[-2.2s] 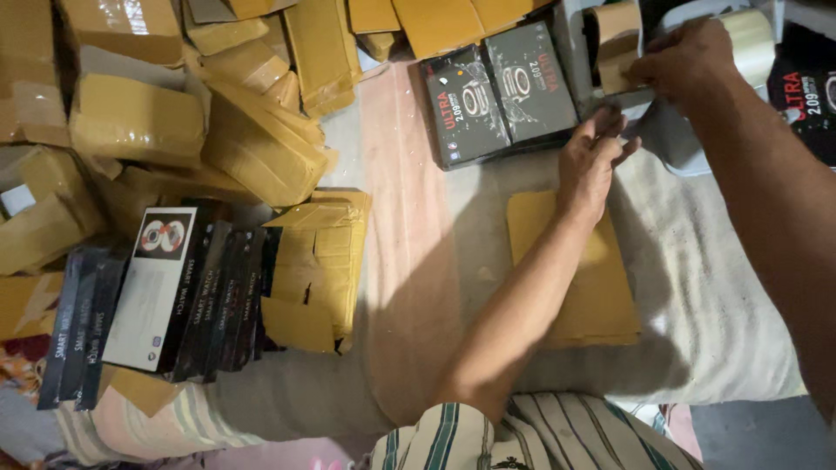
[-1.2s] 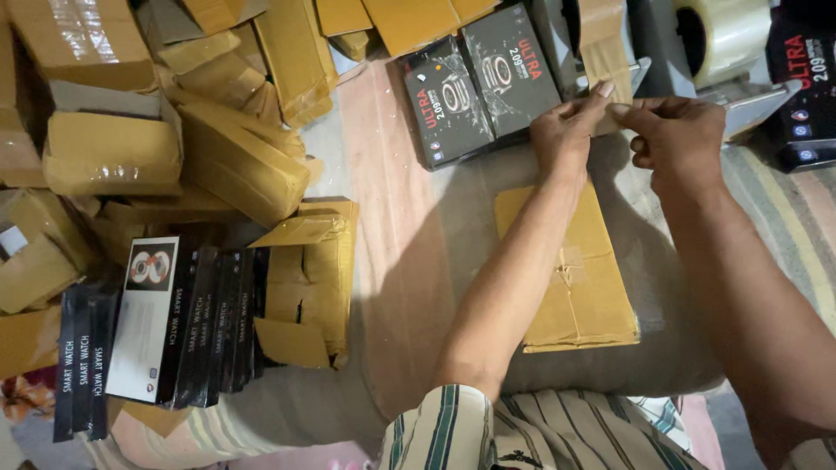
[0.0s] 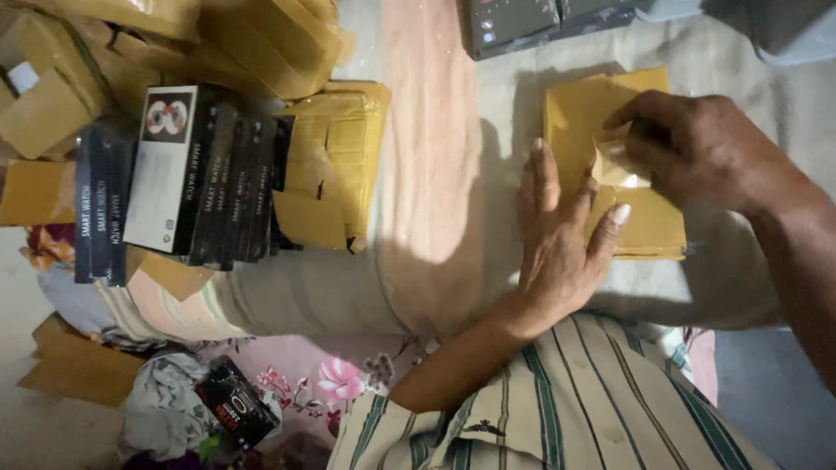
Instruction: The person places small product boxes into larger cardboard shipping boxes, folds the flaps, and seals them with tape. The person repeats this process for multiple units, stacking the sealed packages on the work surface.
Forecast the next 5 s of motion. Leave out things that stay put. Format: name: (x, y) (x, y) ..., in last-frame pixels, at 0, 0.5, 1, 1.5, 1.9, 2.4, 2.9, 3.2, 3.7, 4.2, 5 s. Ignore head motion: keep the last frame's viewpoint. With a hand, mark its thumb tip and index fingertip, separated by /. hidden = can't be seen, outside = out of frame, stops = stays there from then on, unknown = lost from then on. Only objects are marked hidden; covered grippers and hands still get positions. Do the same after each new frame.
yellow cardboard shipping box: (611, 164) (611, 164) (613, 163) (614, 161) (595, 146) (587, 139) (598, 136) (601, 135) (603, 138) stops
piece of brown packing tape: (619, 159) (610, 150) (601, 140) stops
left hand: (621, 211)/(594, 161) (582, 232)/(531, 174) (632, 259)/(613, 173) (556, 192)/(551, 169) (482, 127)/(493, 113) (451, 214)/(443, 184) (519, 156)/(489, 115) (527, 172)/(495, 130) (516, 170)/(498, 130) (524, 170)/(499, 131) (553, 166)/(540, 101)
right hand: (619, 151)/(617, 120) (604, 174)/(637, 100) (634, 243)/(708, 146) (630, 248)/(699, 192) (677, 203)/(728, 164) (487, 157)/(523, 85) (600, 133)/(668, 64) (540, 127)/(593, 58) (598, 107)/(666, 40) (565, 102)/(596, 91) (599, 156)/(655, 77)

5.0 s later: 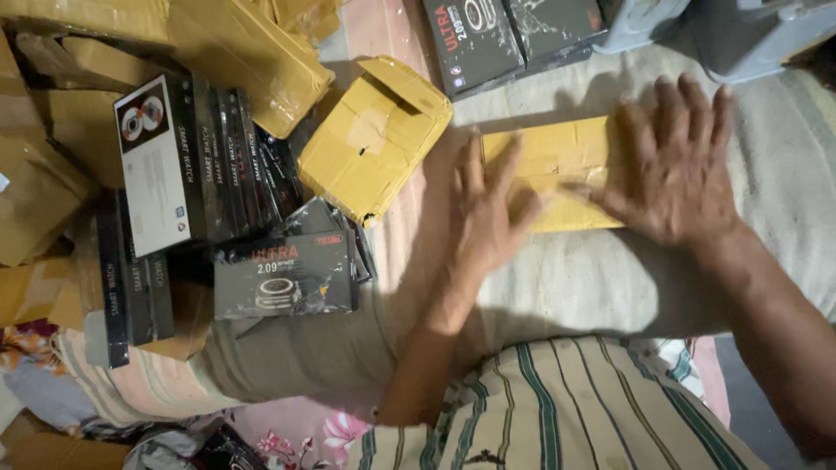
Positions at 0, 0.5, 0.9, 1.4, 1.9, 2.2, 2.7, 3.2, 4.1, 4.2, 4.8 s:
yellow cardboard shipping box: (579, 172) (578, 166) (581, 164) (586, 168) (575, 175) (575, 175) (563, 201) hidden hidden hidden hidden
left hand: (534, 196)/(513, 137) (530, 233)/(522, 168) (506, 160)/(486, 126) (513, 160)/(481, 127) (514, 185)/(473, 140) (515, 192)/(476, 145) (551, 205)/(473, 135) (637, 30)/outside outside outside outside
right hand: (577, 184)/(616, 106) (593, 231)/(622, 135) (516, 219)/(534, 133) (633, 145)/(663, 104) (733, 120)/(665, 93) (696, 122)/(639, 110) (592, 189)/(594, 157) (428, 345)/(393, 325) (493, 115)/(482, 120) (491, 117)/(483, 123) (504, 95)/(489, 107)

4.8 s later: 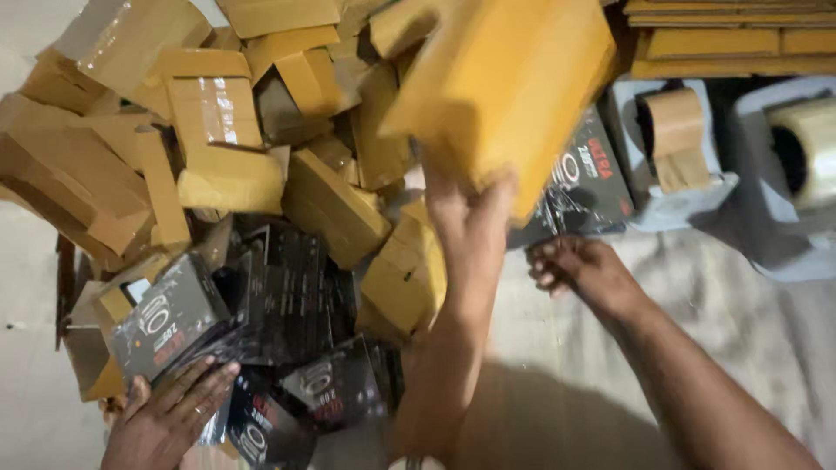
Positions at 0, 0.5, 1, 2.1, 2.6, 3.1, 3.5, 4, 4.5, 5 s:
orange-yellow cardboard shipping box: (507, 91) (581, 362) (584, 379) (545, 375) (528, 385) (554, 403) (598, 419) (607, 450) (611, 457) (627, 438)
black Ultra smartwatch box: (588, 176) (588, 176) (588, 176) (590, 153) (585, 154) (586, 190) (775, 258) (594, 357) (609, 405) (638, 412)
left hand: (505, 173)/(481, 142) outside/(598, 397) outside/(523, 409) (479, 396)/(454, 336) (463, 393)/(440, 333) (493, 403)/(468, 334) (527, 414)/(505, 341) (541, 404)/(513, 336) (525, 416)/(515, 349) (620, 414)/(621, 359)
right hand: (553, 251)/(540, 257) (752, 307)/(737, 284) (667, 447)/(674, 401) (589, 226)/(591, 161) (550, 210)/(602, 134) (588, 254)/(634, 158) (736, 324)/(786, 203) (648, 459)/(600, 298) (708, 445)/(670, 345) (751, 441)/(746, 387)

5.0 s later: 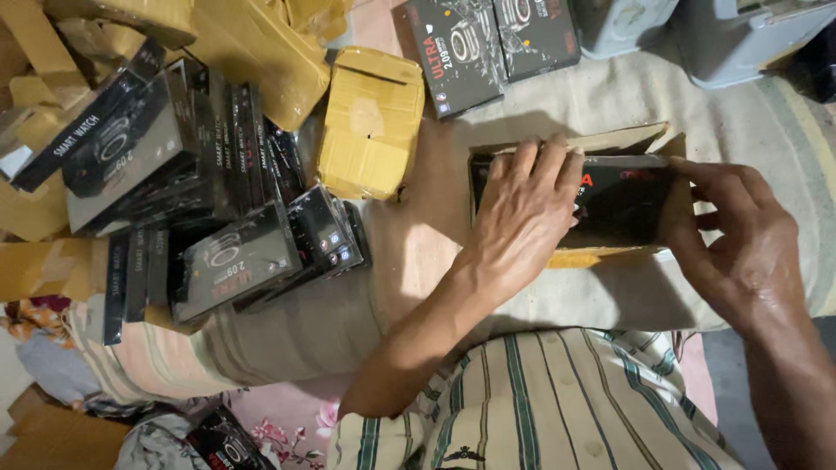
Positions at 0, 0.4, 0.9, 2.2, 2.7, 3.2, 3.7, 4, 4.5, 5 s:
orange-yellow cardboard shipping box: (581, 215) (588, 201) (577, 209) (558, 215) (582, 160) (593, 162) (592, 160) (588, 168) stops
black Ultra smartwatch box: (588, 202) (586, 220) (573, 216) (549, 195) (549, 195) hidden hidden hidden hidden hidden
left hand: (570, 214)/(575, 157) (588, 231)/(578, 198) (559, 194)/(560, 178) (522, 231)/(472, 191) (501, 186)/(487, 140) (555, 198)/(539, 137) (591, 202)/(575, 165) (621, 112)/(608, 93) (616, 60)/(622, 24) (628, 45)/(629, 17)
right hand: (677, 212)/(678, 165) (690, 222)/(696, 156) (680, 230)/(684, 164) (617, 211)/(691, 139) (641, 233)/(648, 198) (588, 267)/(604, 198) (624, 241)/(643, 184) (693, 74)/(703, 48) outside outside

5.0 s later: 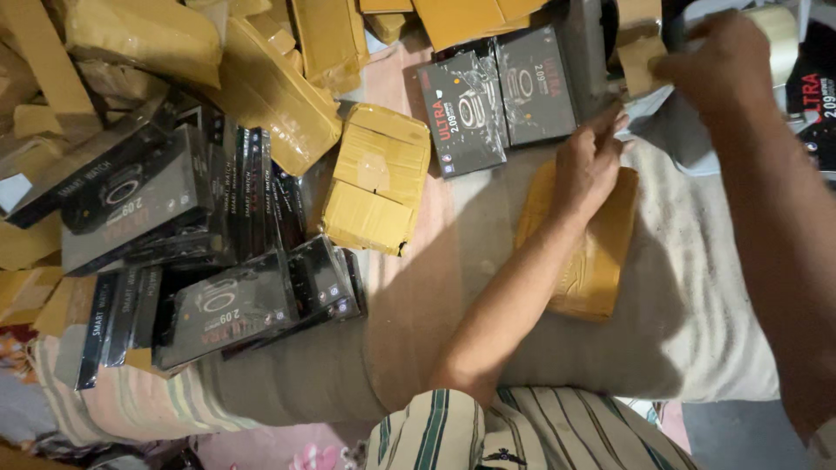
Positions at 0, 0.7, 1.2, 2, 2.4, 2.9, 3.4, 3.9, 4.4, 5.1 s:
orange-yellow cardboard shipping box: (584, 242) (584, 242) (584, 242) (584, 243) (578, 239) (577, 239) (578, 235) (575, 238) (565, 266) (565, 265)
piece of brown packing tape: (643, 65) (637, 85) (640, 105) (671, 140) (585, 246) (574, 253) (565, 265) (553, 280) stops
left hand: (620, 127)/(621, 102) (628, 109)/(626, 122) (626, 121)/(616, 137) (620, 233)/(571, 182) (589, 332)/(569, 288) (586, 329)/(567, 292) (579, 332)/(567, 300) (562, 295)/(544, 263) (548, 208)/(514, 197) (478, 325)/(475, 324)
right hand: (659, 70)/(694, 43) (655, 116)/(679, 105) (647, 122)/(676, 116) (675, 150)/(678, 156) (607, 226)/(602, 218) (575, 228)/(600, 199) (550, 279)/(555, 216) (532, 313)/(538, 251) (588, 315)/(606, 258) (447, 268)/(449, 214)

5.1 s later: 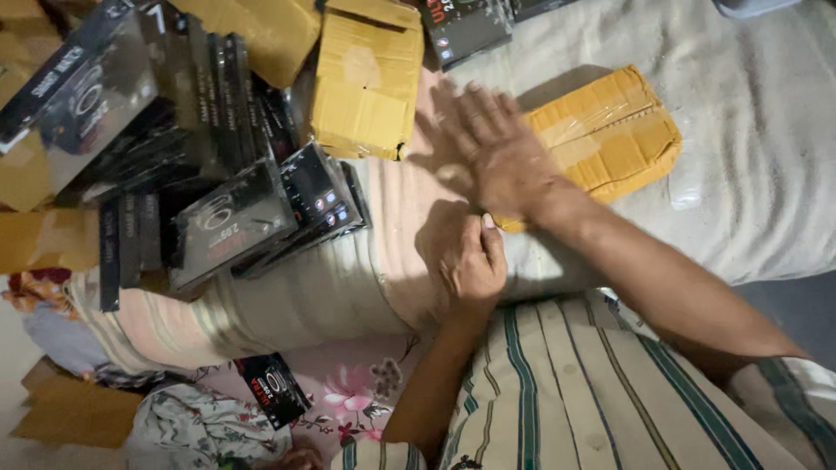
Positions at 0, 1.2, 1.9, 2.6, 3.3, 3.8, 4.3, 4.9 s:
orange-yellow cardboard shipping box: (581, 146) (573, 129) (558, 130) (567, 138) (560, 139) stops
left hand: (488, 224)/(486, 226) (509, 153)/(465, 127) (445, 188)/(443, 155) (579, 82)/(574, 72) (518, 97)/(501, 91) (493, 139)/(475, 95) (508, 163)/(484, 121) (532, 94)/(509, 82)
right hand: (450, 167)/(448, 105) (668, 70)/(669, 63) (469, 143)/(487, 76) (589, 98)/(615, 79) (567, 103)/(591, 61) (569, 119)/(596, 59) (581, 144)/(605, 82) (572, 104)/(584, 69)

